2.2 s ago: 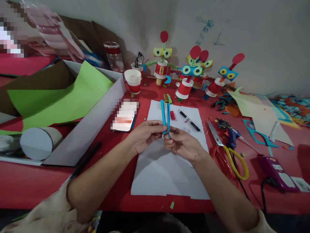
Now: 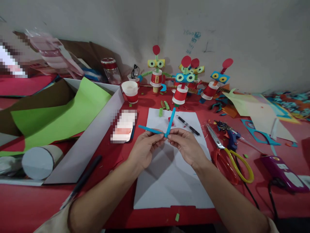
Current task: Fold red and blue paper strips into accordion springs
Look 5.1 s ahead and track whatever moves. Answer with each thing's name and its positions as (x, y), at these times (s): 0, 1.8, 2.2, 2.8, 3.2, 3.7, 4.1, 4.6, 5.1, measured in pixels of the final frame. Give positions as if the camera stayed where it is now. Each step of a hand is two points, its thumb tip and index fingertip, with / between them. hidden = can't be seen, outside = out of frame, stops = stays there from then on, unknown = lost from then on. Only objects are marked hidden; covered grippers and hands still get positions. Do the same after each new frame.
blue paper strip: (151, 130) (145, 129) (147, 128) (148, 128) (148, 128) (148, 128) (148, 128) (148, 125) (146, 125)
blue paper strip: (171, 122) (157, 135) (157, 134) (156, 135) (157, 134) (157, 135) (157, 135) (159, 133) (162, 131)
blue hot glue gun: (231, 134) (231, 134) (217, 136) (191, 140) (184, 139) (182, 140) (197, 131) (227, 132) (233, 133)
left hand: (165, 134)/(163, 133) (159, 132)/(156, 132) (161, 135)/(157, 134) (162, 136)/(157, 135) (162, 136)/(158, 136) (161, 136)/(159, 135) (162, 136)/(159, 135) (163, 134)/(161, 134) (163, 132)/(162, 132)
right hand: (167, 135)/(169, 135) (227, 139)/(232, 140) unknown

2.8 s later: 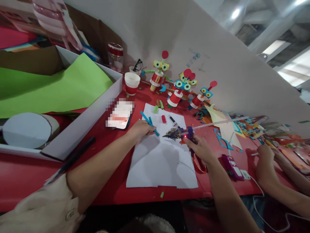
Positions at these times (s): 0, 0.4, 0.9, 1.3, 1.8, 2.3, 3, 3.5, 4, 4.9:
blue paper strip: (154, 127) (153, 126) (154, 127) (154, 127) (158, 125) (159, 124) (171, 116) (169, 117) (168, 115) (164, 118)
blue hot glue gun: (183, 134) (178, 132) (177, 133) (189, 127) (207, 132) (211, 134) stops
left hand: (158, 129)/(155, 126) (157, 129)/(155, 127) (157, 128)/(156, 127) (158, 128)/(156, 127) (161, 126)/(159, 126) (163, 123)/(161, 124) (163, 124)/(159, 124) (163, 127)/(160, 127) stops
right hand: (184, 140)/(182, 138) (177, 138)/(177, 136) (176, 138)/(175, 134) (188, 132)/(188, 134) (199, 132)/(197, 133) (162, 130)/(160, 132) (167, 122)/(166, 125) (166, 123)/(164, 125) (163, 126)/(163, 127) (163, 127)/(163, 126)

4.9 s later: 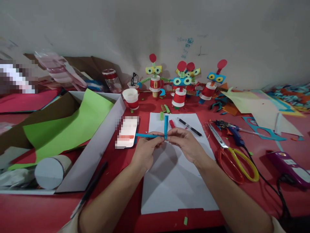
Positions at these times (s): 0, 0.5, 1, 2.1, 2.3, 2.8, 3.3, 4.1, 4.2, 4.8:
blue paper strip: (150, 136) (150, 137) (149, 136) hidden hidden (177, 141) (162, 125) (170, 129) stops
blue paper strip: (166, 127) (169, 152) (168, 152) (160, 155) (160, 155) (162, 154) (163, 149) hidden hidden hidden
left hand: (165, 139)/(164, 137) (166, 139)/(164, 136) (166, 137)/(164, 134) (170, 143)/(169, 137) (170, 143)/(170, 139) (169, 140)/(170, 137) (162, 133)/(158, 132) (168, 142)/(168, 141) (169, 142)/(168, 142) (171, 143)/(169, 144)
right hand: (167, 139)/(167, 136) (167, 139)/(167, 138) (168, 138)/(168, 134) (174, 143)/(169, 144) (173, 143)/(168, 144) (172, 141)/(168, 143) (191, 120)/(183, 124) (169, 142)/(167, 146) (170, 143)/(168, 147) (173, 145)/(171, 148)

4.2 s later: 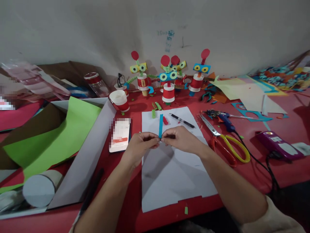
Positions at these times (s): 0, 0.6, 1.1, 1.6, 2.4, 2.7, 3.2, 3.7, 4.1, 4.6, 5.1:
blue paper strip: (161, 126) (162, 126) (142, 117) (154, 122) (158, 119) (154, 119) (161, 122) (163, 138) (158, 148) (161, 145) (170, 142)
blue paper strip: hidden hidden (163, 121) (156, 126) (144, 133) (141, 132) (145, 134) (143, 134) (143, 134) (144, 136) (152, 137)
left hand: (162, 139)/(161, 139) (164, 140)/(162, 141) (150, 128)/(150, 130) (157, 134)/(158, 135) (159, 134)/(159, 133) (156, 132)/(155, 135) (159, 135)/(157, 137) (158, 134)/(157, 135) (157, 135)/(156, 137) (159, 133)/(156, 133) (150, 130)/(149, 122)
right hand: (164, 139)/(162, 143) (167, 141)/(165, 144) (176, 116)/(176, 119) (159, 133)/(159, 133) (158, 132)/(161, 130) (158, 133)/(158, 131) (159, 134)/(161, 132) (160, 134)/(159, 133) (158, 135)/(157, 134) (159, 135)/(160, 132) (166, 135)/(165, 137)

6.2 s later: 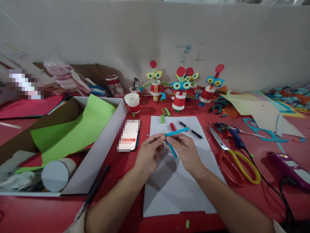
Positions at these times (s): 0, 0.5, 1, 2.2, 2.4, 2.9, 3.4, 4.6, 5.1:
blue paper strip: (172, 150) (174, 140) (176, 132) (178, 134) (177, 132) (176, 136) (159, 138) (155, 138) (155, 137)
blue paper strip: (177, 132) (174, 130) (159, 125) (162, 127) (162, 127) (164, 126) (165, 128) (168, 126) (168, 128)
left hand: (167, 137)/(166, 135) (171, 141)/(171, 138) (164, 135)/(161, 135) (167, 138)/(165, 138) (165, 137)/(164, 138) (165, 137)/(165, 138) (167, 139)/(167, 139) stops
right hand: (167, 138)/(166, 137) (170, 142)/(170, 146) (174, 133)/(175, 128) (167, 139)/(168, 141) (168, 139)/(166, 137) (168, 138)/(167, 137) (166, 139)/(166, 138) (168, 138)/(167, 142) (168, 139)/(168, 137)

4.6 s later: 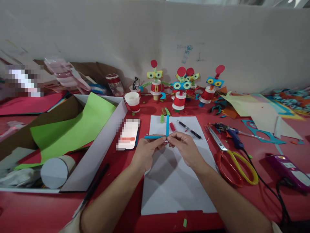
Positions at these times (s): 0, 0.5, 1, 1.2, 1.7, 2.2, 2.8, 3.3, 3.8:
blue paper strip: (168, 126) (168, 127) (165, 148) (168, 150) (167, 149) (167, 147) (166, 146) (167, 148) (166, 145)

